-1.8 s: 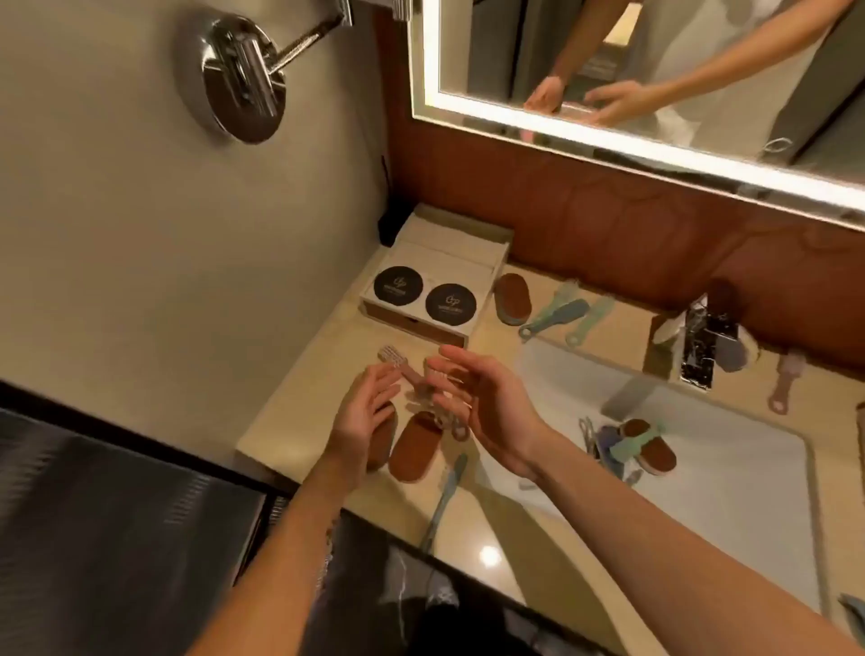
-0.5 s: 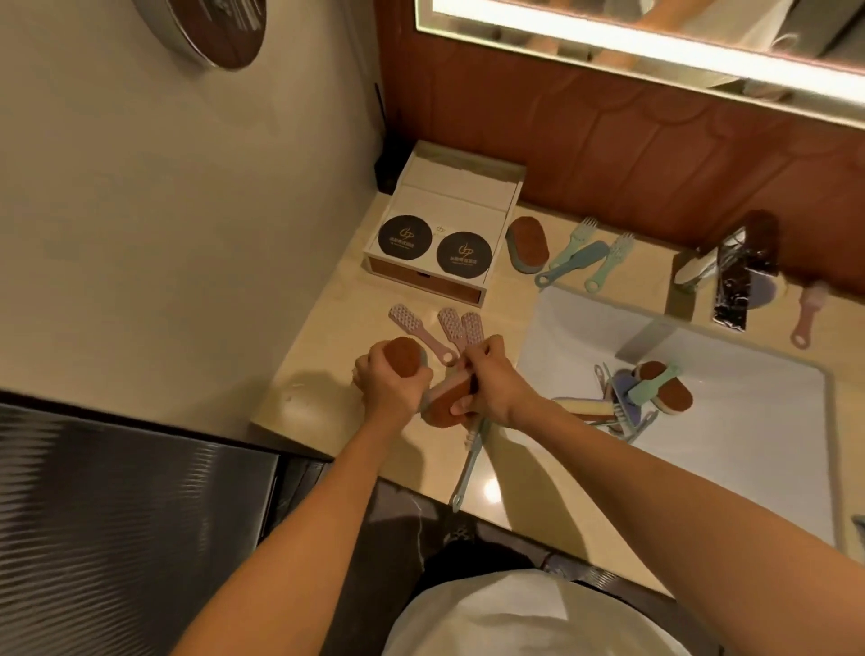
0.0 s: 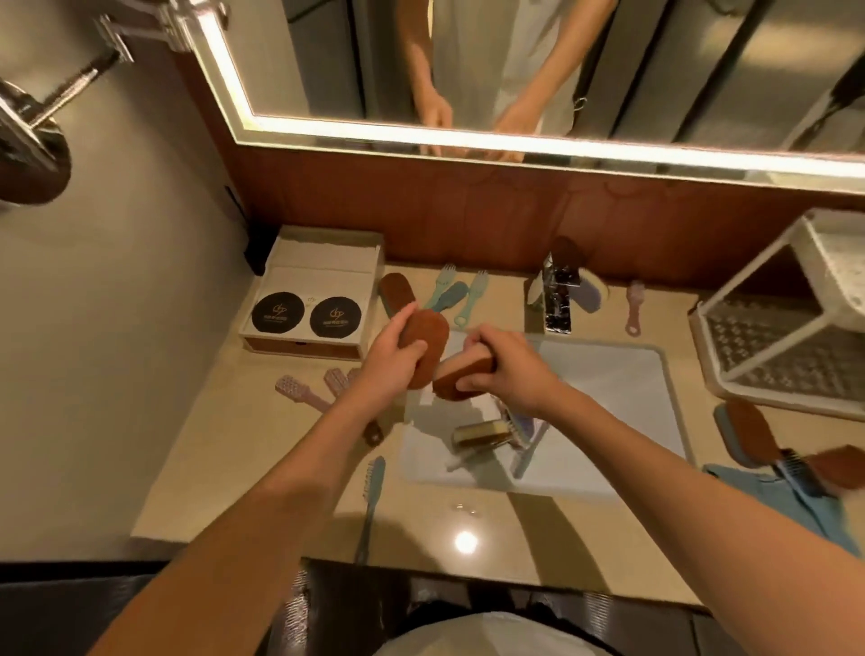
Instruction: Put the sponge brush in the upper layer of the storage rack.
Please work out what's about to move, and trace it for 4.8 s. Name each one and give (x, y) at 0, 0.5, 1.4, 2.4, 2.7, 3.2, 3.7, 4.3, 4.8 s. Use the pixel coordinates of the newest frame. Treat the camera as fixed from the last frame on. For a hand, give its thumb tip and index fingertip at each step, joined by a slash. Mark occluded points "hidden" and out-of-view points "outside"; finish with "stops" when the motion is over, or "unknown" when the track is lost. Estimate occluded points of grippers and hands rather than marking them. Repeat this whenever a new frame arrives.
blue and brown sponge: (424, 345) (720, 255) outside outside outside outside outside outside outside
orange and brown sponge: (462, 372) (761, 310) outside outside outside outside outside outside outside
left hand: (421, 340)/(418, 299) (707, 267)/(703, 228) outside outside outside outside outside (862, 276)/(844, 225) (862, 273)/(851, 219)
right hand: (457, 384)/(466, 354) (740, 325)/(753, 294) outside outside outside outside outside outside outside

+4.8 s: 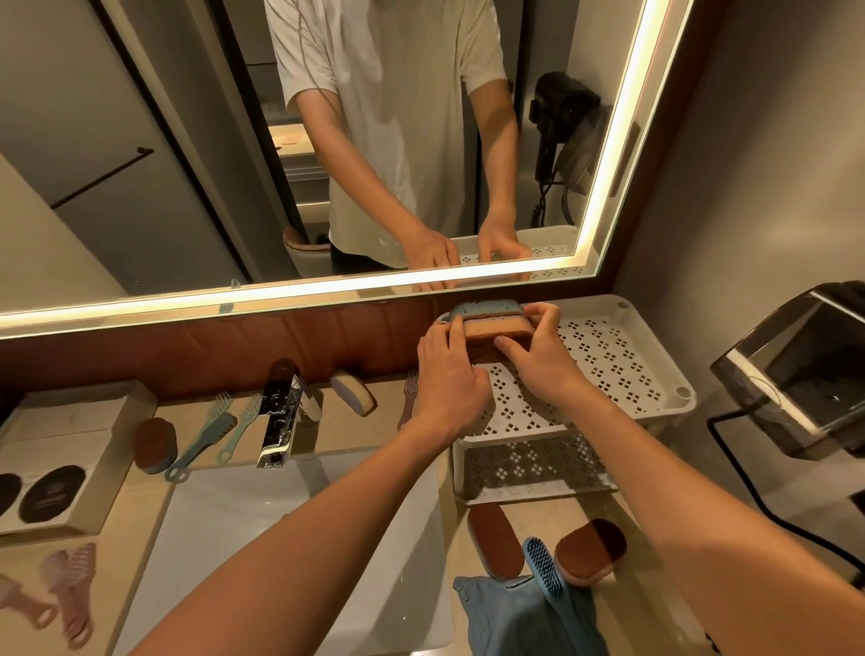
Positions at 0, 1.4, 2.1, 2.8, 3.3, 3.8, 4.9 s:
blue and brown sponge: (495, 541) (495, 541) (495, 541) (495, 541) (521, 554) (520, 540) (552, 523)
left hand: (475, 364)/(456, 315) (496, 420)/(504, 372) (497, 528)/(516, 501) (479, 580)/(512, 520) (509, 572)/(503, 520) (515, 569)/(506, 511) (540, 531)/(545, 493)
right hand: (501, 338)/(523, 309) (536, 399)/(540, 356) (541, 502)/(537, 471) (520, 557)/(512, 532) (555, 547)/(542, 518) (550, 559)/(580, 521) (585, 526)/(580, 498)

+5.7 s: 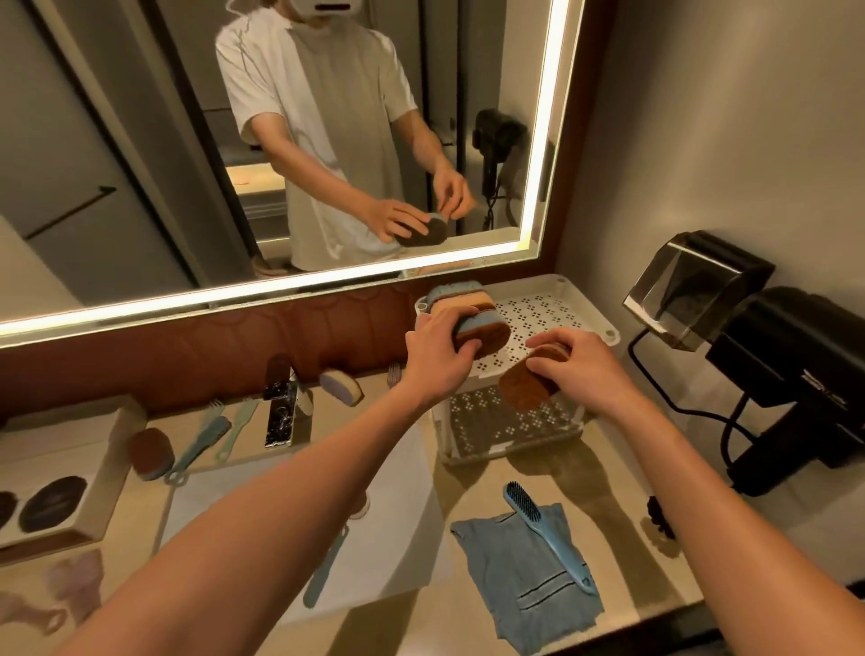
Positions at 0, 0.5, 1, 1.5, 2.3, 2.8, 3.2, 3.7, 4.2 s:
blue and brown sponge: (481, 331) (471, 314) stops
orange and brown sponge: (530, 380) (504, 336) (492, 339) (478, 337) (472, 330) stops
left hand: (474, 338)/(475, 308) (479, 326)/(459, 307) (460, 328)/(452, 310) (445, 335)/(442, 316) (454, 343)/(433, 309) (445, 331)/(429, 299) (360, 378)/(353, 353) (311, 429)/(305, 404) (328, 404)/(321, 383)
right hand: (526, 354)/(524, 339) (514, 325)/(508, 304) (509, 329)/(497, 311) (488, 349)/(493, 311) (480, 346)/(484, 306) (467, 319)/(477, 283) (369, 352)/(363, 320) (321, 413)/(319, 387) (334, 397)/(334, 378)

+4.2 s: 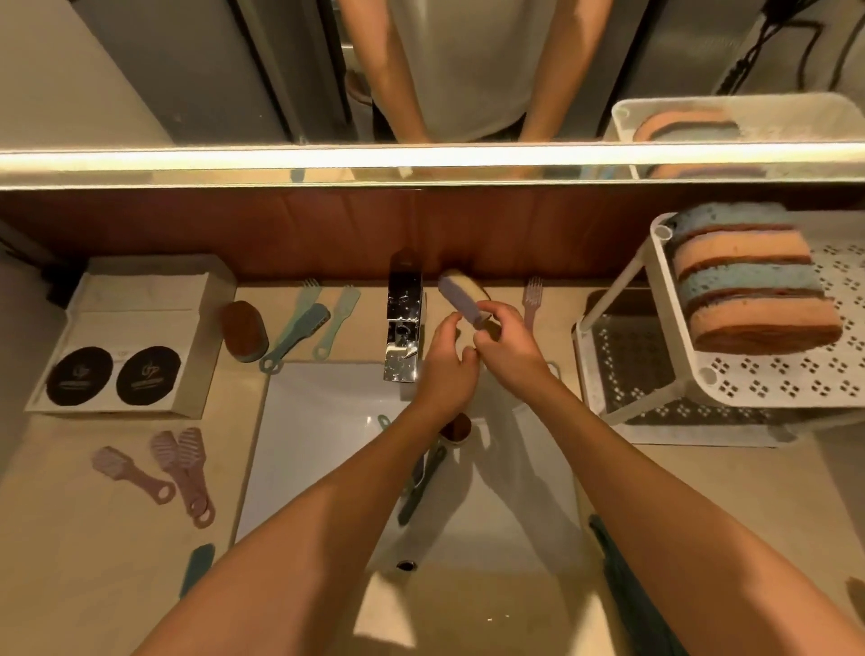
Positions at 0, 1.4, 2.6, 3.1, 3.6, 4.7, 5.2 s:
yellow and purple sponge: (465, 298) (483, 384) (500, 426) (506, 428) (509, 413) (540, 385) (565, 376)
yellow and brown sponge: (457, 429) (457, 429) (465, 439) (465, 427) (474, 409) (507, 405) (497, 362)
left hand: (471, 342)/(462, 308) (462, 410)/(464, 391) (459, 449)/(463, 416) (475, 443)/(458, 416) (491, 417)/(481, 404) (517, 411)/(502, 447) (537, 359)/(490, 327)
right hand: (478, 332)/(478, 303) (485, 399)/(496, 369) (487, 437)/(512, 426) (494, 443)/(516, 418) (503, 431)/(508, 394) (541, 401)/(531, 431) (564, 390)/(593, 360)

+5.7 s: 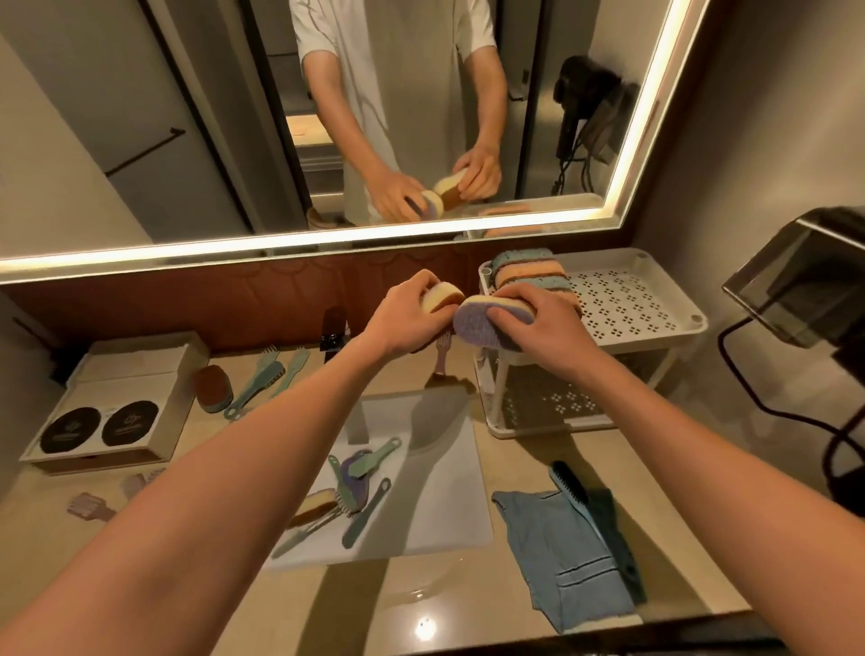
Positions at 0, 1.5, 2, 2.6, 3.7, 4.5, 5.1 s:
yellow and purple sponge: (489, 322) (532, 335) (552, 331) stops
yellow and brown sponge: (441, 299) (534, 286) (567, 269) (597, 247) (588, 258) (608, 261) (608, 261)
left hand: (462, 306)/(443, 292) (557, 295)/(531, 276) (600, 281)/(567, 258) (588, 252)/(573, 231) (589, 279)/(579, 265) (522, 270)/(518, 252) (380, 311)/(377, 288)
right hand: (490, 309)/(492, 293) (555, 335)/(551, 302) (579, 296)/(571, 246) (620, 253)/(618, 228) (605, 263)/(616, 250) (539, 250)/(541, 232) (399, 295)/(395, 280)

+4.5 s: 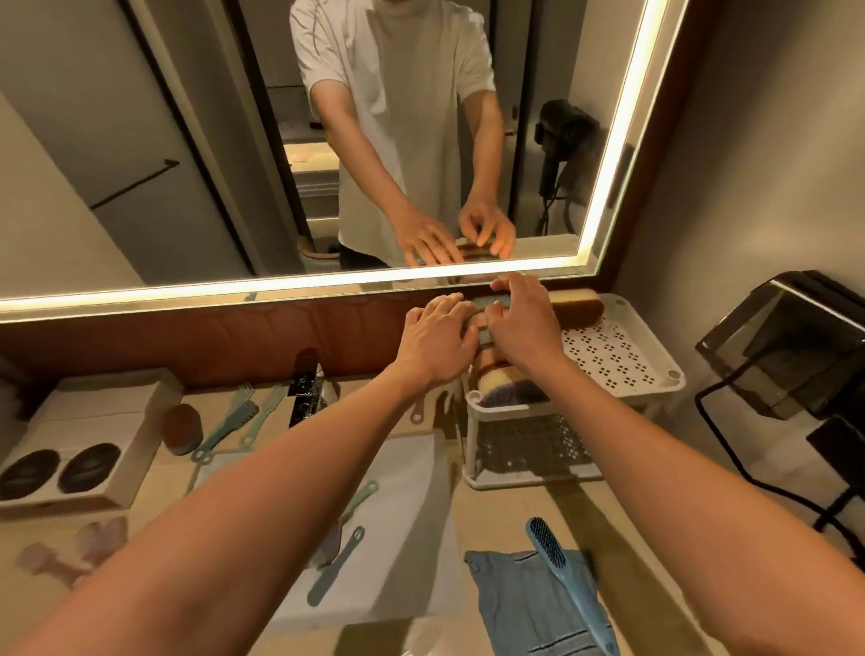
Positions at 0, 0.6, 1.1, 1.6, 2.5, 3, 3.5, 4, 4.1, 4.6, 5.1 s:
blue and brown sponge: (182, 429) (182, 429) (182, 429) (182, 429) (165, 435) (188, 469) (220, 518) (232, 547) (230, 551) (235, 518) (294, 490)
yellow and brown sponge: (281, 566) (281, 566) (281, 566) (281, 566) (281, 566) (281, 566) (281, 566) (261, 577) (259, 570) (275, 531) (327, 480)
left hand: (475, 322)/(474, 301) (329, 366)/(328, 341) (226, 422)/(228, 396) (144, 462)/(149, 442) (153, 473)/(152, 440) (174, 473)/(165, 465) (206, 523)/(199, 518) (211, 555)/(228, 536) (214, 557)/(227, 537) (236, 532)/(206, 515) (288, 498)/(281, 485)
right hand: (492, 302)/(495, 283) (347, 350)/(345, 333) (245, 411)/(240, 398) (168, 452)/(168, 438) (174, 458)/(161, 440) (188, 469)/(165, 454) (234, 527)/(233, 510) (236, 580)/(256, 569) (230, 572)/(254, 570) (234, 541)/(259, 518) (296, 491)/(301, 475)

